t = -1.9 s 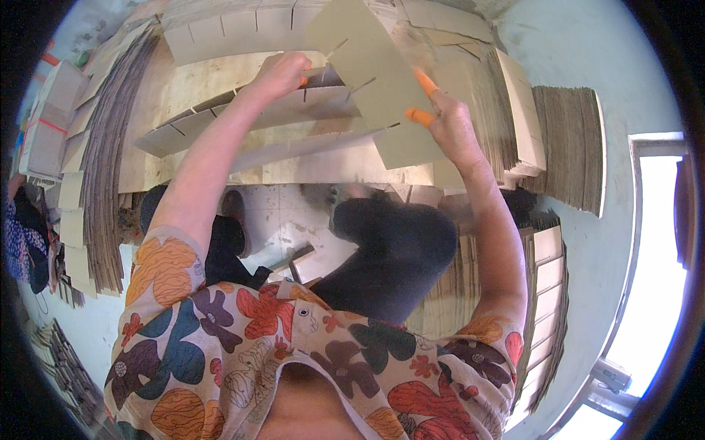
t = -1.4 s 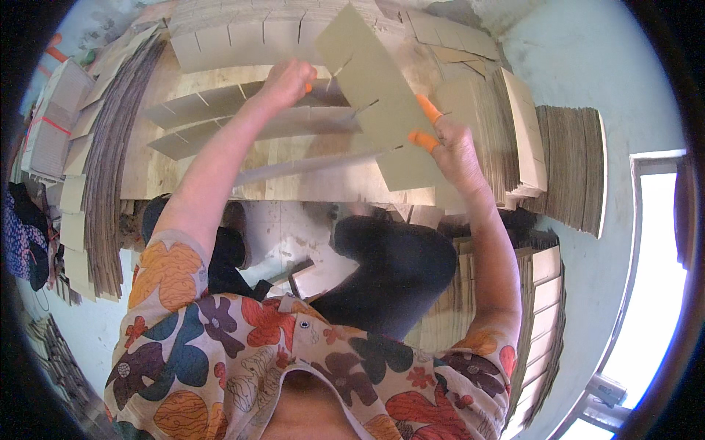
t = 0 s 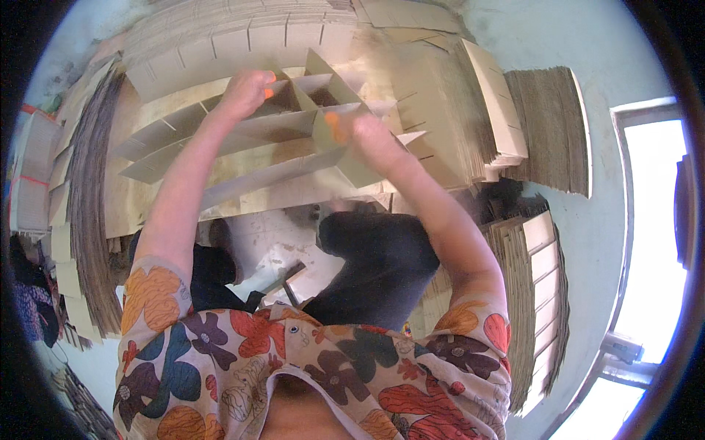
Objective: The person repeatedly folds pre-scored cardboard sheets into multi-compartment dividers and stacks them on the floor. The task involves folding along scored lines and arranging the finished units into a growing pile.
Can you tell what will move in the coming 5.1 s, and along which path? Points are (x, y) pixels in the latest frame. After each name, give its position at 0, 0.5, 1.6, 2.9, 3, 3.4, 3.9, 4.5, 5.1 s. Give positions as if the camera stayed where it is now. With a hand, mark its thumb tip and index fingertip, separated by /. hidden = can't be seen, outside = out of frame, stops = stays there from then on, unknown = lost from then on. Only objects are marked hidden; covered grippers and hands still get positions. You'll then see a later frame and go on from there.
cardboard divider grid: (270, 132) (269, 137) (269, 137) (225, 145) (225, 145) (222, 142) (222, 145) (231, 156) (227, 157)
short slotted cardboard sheet: hidden hidden (446, 67) (282, 105) (277, 112) (271, 113) (262, 119) (269, 138) (274, 144)
short slotted cardboard sheet: hidden hidden hidden hidden hidden (282, 143) (282, 143) (282, 143) (359, 130)
bundle of slotted cardboard sheets: hidden (438, 115) (437, 96) (328, 144) stops
left hand: (267, 90)/(267, 84) (239, 155)/(237, 123) (247, 188)/(242, 163) (272, 162)/(271, 156) (273, 162)/(272, 156) (271, 161)/(268, 161) (273, 159)/(272, 155) (250, 139)/(240, 131) (223, 185)/(215, 172)
right hand: (342, 134)/(340, 131) (438, 138)/(462, 129) (477, 90)/(493, 84) (331, 112)/(325, 65) (319, 120)/(313, 74) (304, 121)/(295, 87) (306, 124)/(310, 118) (299, 126)/(305, 117) (405, 110)/(411, 111)

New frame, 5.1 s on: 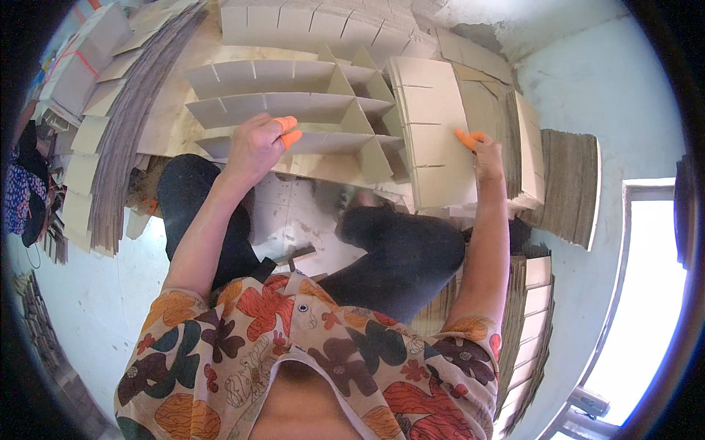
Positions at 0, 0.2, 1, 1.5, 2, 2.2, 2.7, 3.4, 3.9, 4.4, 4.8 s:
cardboard divider grid: (308, 113) (304, 114) (283, 109) (281, 106) (281, 102) (284, 100) (286, 105) (309, 111) (309, 111) (268, 108) (259, 109)
short slotted cardboard sheet: (433, 130) (445, 130) (310, 93) (308, 89) (310, 94) (311, 93) (307, 92) (310, 106) stops
short slotted cardboard sheet: hidden hidden hidden (413, 113) (413, 113) (413, 113) (413, 113) (413, 113) (460, 126) (290, 82) (273, 92)
left hand: (292, 137)/(291, 123) (290, 136)/(287, 122) (289, 138)/(291, 134) (288, 136)/(287, 137) (289, 133)/(290, 132) (292, 130)/(292, 130) (268, 60)/(263, 60) (259, 82)/(261, 59) (248, 107)/(246, 88) (263, 139)/(261, 135) (262, 134)/(262, 134)
right hand: (458, 133)/(461, 135) (479, 126)/(478, 129) (357, 75)/(366, 58) (344, 78)/(349, 61) (332, 85)/(330, 69) (334, 78)/(328, 65) (326, 96)/(337, 101) (444, 138)/(475, 126) (487, 138)/(489, 140) (333, 80)/(345, 44) (297, 88)/(296, 53)

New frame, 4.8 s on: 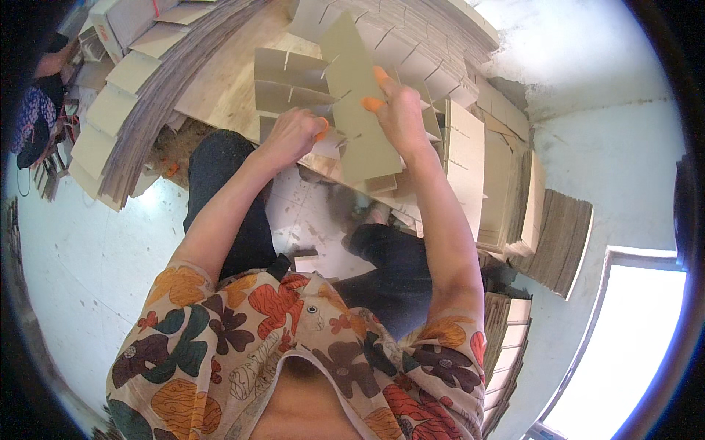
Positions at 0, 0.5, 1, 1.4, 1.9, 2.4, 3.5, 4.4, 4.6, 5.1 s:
cardboard divider grid: (322, 108) (346, 115) (362, 125) (365, 128) (352, 122) (292, 97) (351, 117) (384, 109) (381, 55) outside
short slotted cardboard sheet: (359, 101) (334, 120) (338, 119) (338, 119) (338, 119) hidden hidden hidden hidden hidden
short slotted cardboard sheet: (466, 165) (466, 165) (466, 165) (478, 182) (497, 143) (322, 80) (299, 67) hidden hidden hidden
bundle of slotted cardboard sheets: (463, 170) (463, 170) (463, 170) (463, 170) (463, 170) (463, 170) (463, 170) (535, 186) (510, 189) (523, 172)
left hand: (316, 132)/(315, 132) (315, 133)/(318, 129) (319, 138)/(330, 113) (315, 139)/(323, 118) (286, 122)/(287, 100) (286, 126)/(290, 118) (301, 141)/(332, 95) (320, 91)/(328, 80) (247, 67)/(252, 50) (133, 26)/(139, 10)
right hand: (367, 101)/(376, 70) (339, 110)/(348, 104) (466, 182)/(489, 184) (483, 186)/(484, 187) (510, 138)/(521, 133) (343, 66)/(349, 47) (384, 88)/(407, 89) (537, 189)/(546, 194) (520, 192)/(529, 196) (506, 194)/(507, 199)

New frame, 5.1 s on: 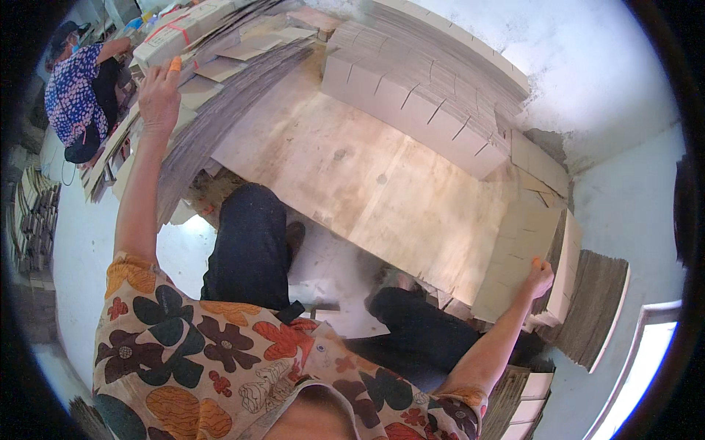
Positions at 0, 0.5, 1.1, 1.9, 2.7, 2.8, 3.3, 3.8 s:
cardboard divider grid: (215, 49) (255, 70) hidden hidden hidden hidden hidden hidden
short slotted cardboard sheet: (518, 258) (510, 217) (473, 189) (513, 191) (510, 201) (507, 200) (491, 179) (519, 179)
long slotted cardboard strip: (408, 112) (408, 112) (415, 119) (414, 140) (405, 183) (404, 183) (408, 186) (431, 201)
left hand: (171, 79)/(175, 65) (265, 101)/(259, 83) (452, 134)/(466, 121) (456, 155)/(459, 153) (461, 217)/(469, 210) (463, 222)/(471, 217) (453, 218)/(465, 210) (460, 136)/(468, 121)
right hand: (537, 258)/(539, 263) (530, 220)/(532, 235) (474, 207)/(487, 191) (520, 200)/(545, 191) (521, 197)/(534, 191) (516, 196)/(529, 191) (472, 229)/(502, 205) (487, 231)/(520, 212)

